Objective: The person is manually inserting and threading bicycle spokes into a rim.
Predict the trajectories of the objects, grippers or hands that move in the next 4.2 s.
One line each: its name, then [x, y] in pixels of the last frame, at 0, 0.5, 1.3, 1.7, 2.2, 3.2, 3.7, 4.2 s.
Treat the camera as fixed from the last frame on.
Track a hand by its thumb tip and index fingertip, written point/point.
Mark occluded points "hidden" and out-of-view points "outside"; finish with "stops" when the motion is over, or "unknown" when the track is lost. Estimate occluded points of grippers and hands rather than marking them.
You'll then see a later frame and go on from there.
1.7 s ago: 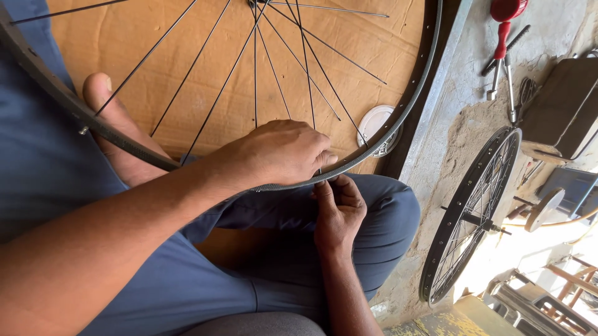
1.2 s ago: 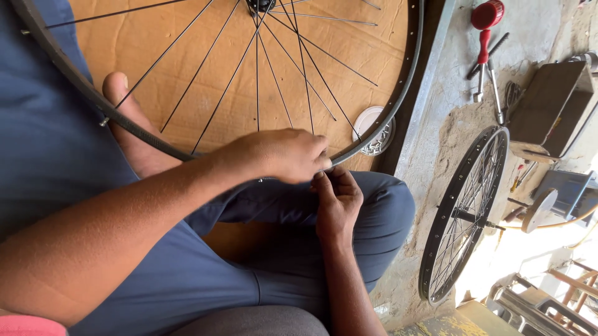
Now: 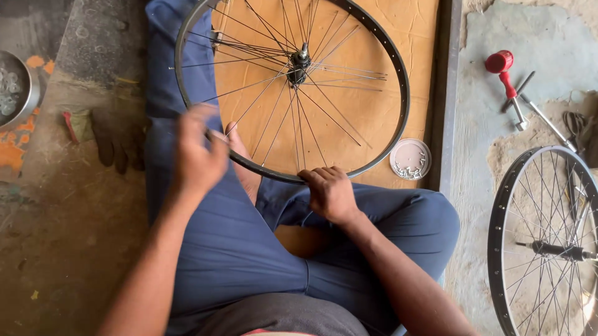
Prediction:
partly laced black bicycle wheel: [293, 79] [296, 84] [300, 87] [300, 87] [300, 89] [293, 98] [293, 95] [298, 97]
left hand: [221, 135]/[220, 118] [184, 103]/[196, 96] [185, 83]/[176, 66] [202, 94]/[185, 68] [204, 97]/[195, 73] [188, 55]/[183, 54] unknown
right hand: [311, 183]/[301, 174] [314, 187]/[306, 178] [314, 191]/[307, 182] stops

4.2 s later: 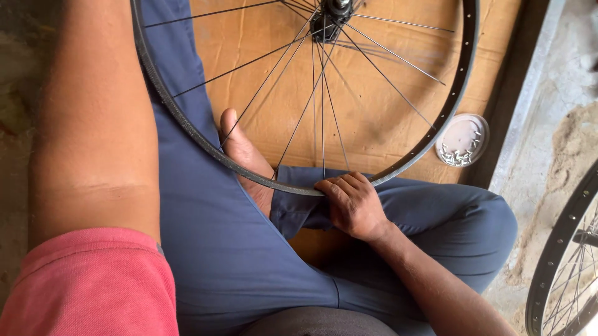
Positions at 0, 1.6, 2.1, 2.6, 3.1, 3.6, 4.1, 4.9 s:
partly laced black bicycle wheel: [310, 61] [321, 62] [314, 52] [289, 53] stops
thin black spoke: hidden hidden hidden [355, 92] [333, 98] [348, 99] [350, 97] [354, 104]
thin black spoke: hidden hidden hidden hidden hidden hidden [401, 13] [357, 95]
left hand: [181, 10]/[174, 7] [220, 45]/[218, 43] unknown
right hand: [333, 197]/[319, 184] [335, 194]/[324, 180] [327, 190]/[317, 175] [392, 127]/[390, 115] [358, 108]/[352, 93] [367, 43]/[378, 18] [387, 33]/[394, 32] [360, 93]/[367, 91]

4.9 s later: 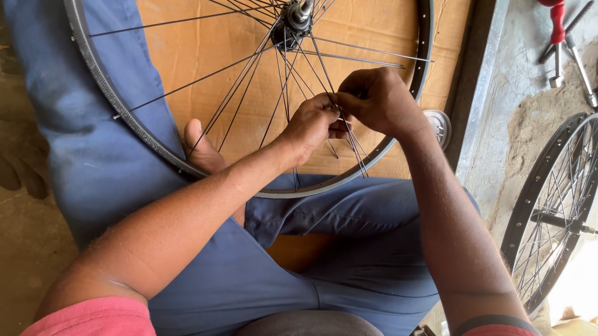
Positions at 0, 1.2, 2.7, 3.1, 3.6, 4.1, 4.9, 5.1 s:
partly laced black bicycle wheel: [262, 65] [264, 52] [279, 61] [275, 59] [270, 63] [273, 64] [276, 64] [286, 67]
thin black spoke: [331, 107] [342, 83] [369, 66] [364, 62] [357, 63] [356, 62] [361, 67] [366, 72]
thin black spoke: [335, 98] [334, 87] [372, 72] [369, 68] [363, 69] [362, 68] [362, 70] [362, 75]
left hand: [336, 109]/[349, 108] [369, 109]/[374, 108] [407, 122]/[406, 136] [410, 113]/[411, 130] [408, 113]/[411, 125] [409, 113]/[412, 127] [406, 122]/[393, 136] [407, 120]/[399, 134]
right hand: [337, 96]/[343, 94] [460, 117]/[464, 112] [463, 128]/[464, 115] [476, 141]/[475, 142] [429, 144]/[432, 136] [421, 136]/[430, 128] [411, 137]/[415, 131] [408, 140]/[417, 130]

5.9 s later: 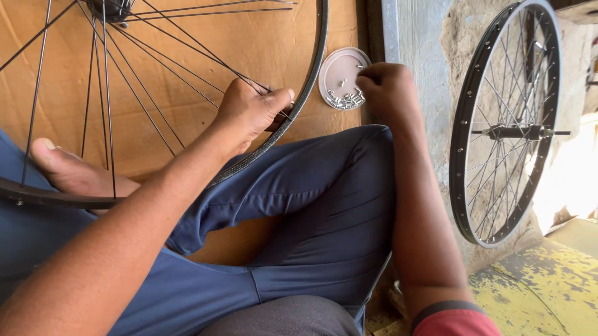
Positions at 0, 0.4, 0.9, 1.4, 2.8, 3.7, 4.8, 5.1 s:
partly laced black bicycle wheel: [149, 70] [143, 68] [126, 69] [113, 71] [128, 68] [135, 63] [131, 68] [130, 69]
thin black spoke: [220, 62] [213, 57] [197, 34] stops
thin black spoke: [215, 56] [221, 56] [203, 75] [209, 62] [210, 44] [216, 47] [213, 53] [211, 54]
left hand: [290, 97]/[290, 110] [294, 98]/[279, 116] [247, 126]/[242, 129] [251, 107]/[244, 110] [246, 88]/[246, 96] [264, 119]/[256, 119] [263, 123]/[253, 122] [264, 119]/[251, 124]
right hand: [364, 76]/[365, 71] [345, 88]/[352, 84] [346, 85]/[350, 79] [340, 78]/[347, 75] [275, 136]/[285, 127] [278, 134]/[281, 121] [271, 136]/[273, 125] [271, 136]/[272, 124]

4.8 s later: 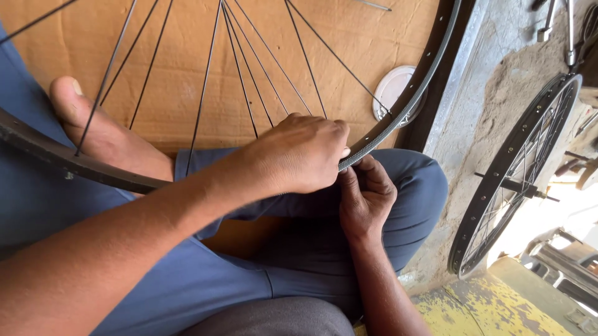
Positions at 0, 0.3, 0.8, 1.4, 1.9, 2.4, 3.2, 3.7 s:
partly laced black bicycle wheel: [224, 70] [225, 72] [232, 66] [223, 65] [214, 60] [184, 29] [173, 35] [163, 43]
thin black spoke: [311, 75] [310, 76] [301, 70] [293, 73] [293, 73] hidden hidden hidden
left hand: [346, 154]/[332, 149] [349, 151]/[330, 152] [351, 138]/[330, 137] [381, 103]/[365, 108] [354, 159]/[351, 135] [260, 210]/[269, 180] [155, 207]/[162, 200] outside/[6, 165]
right hand: [343, 166]/[346, 155] [344, 166]/[346, 154] [339, 165]/[340, 157] [337, 172]/[339, 161] [342, 172]/[337, 160] [323, 196]/[319, 180] [331, 159]/[316, 155] [276, 222]/[245, 211]

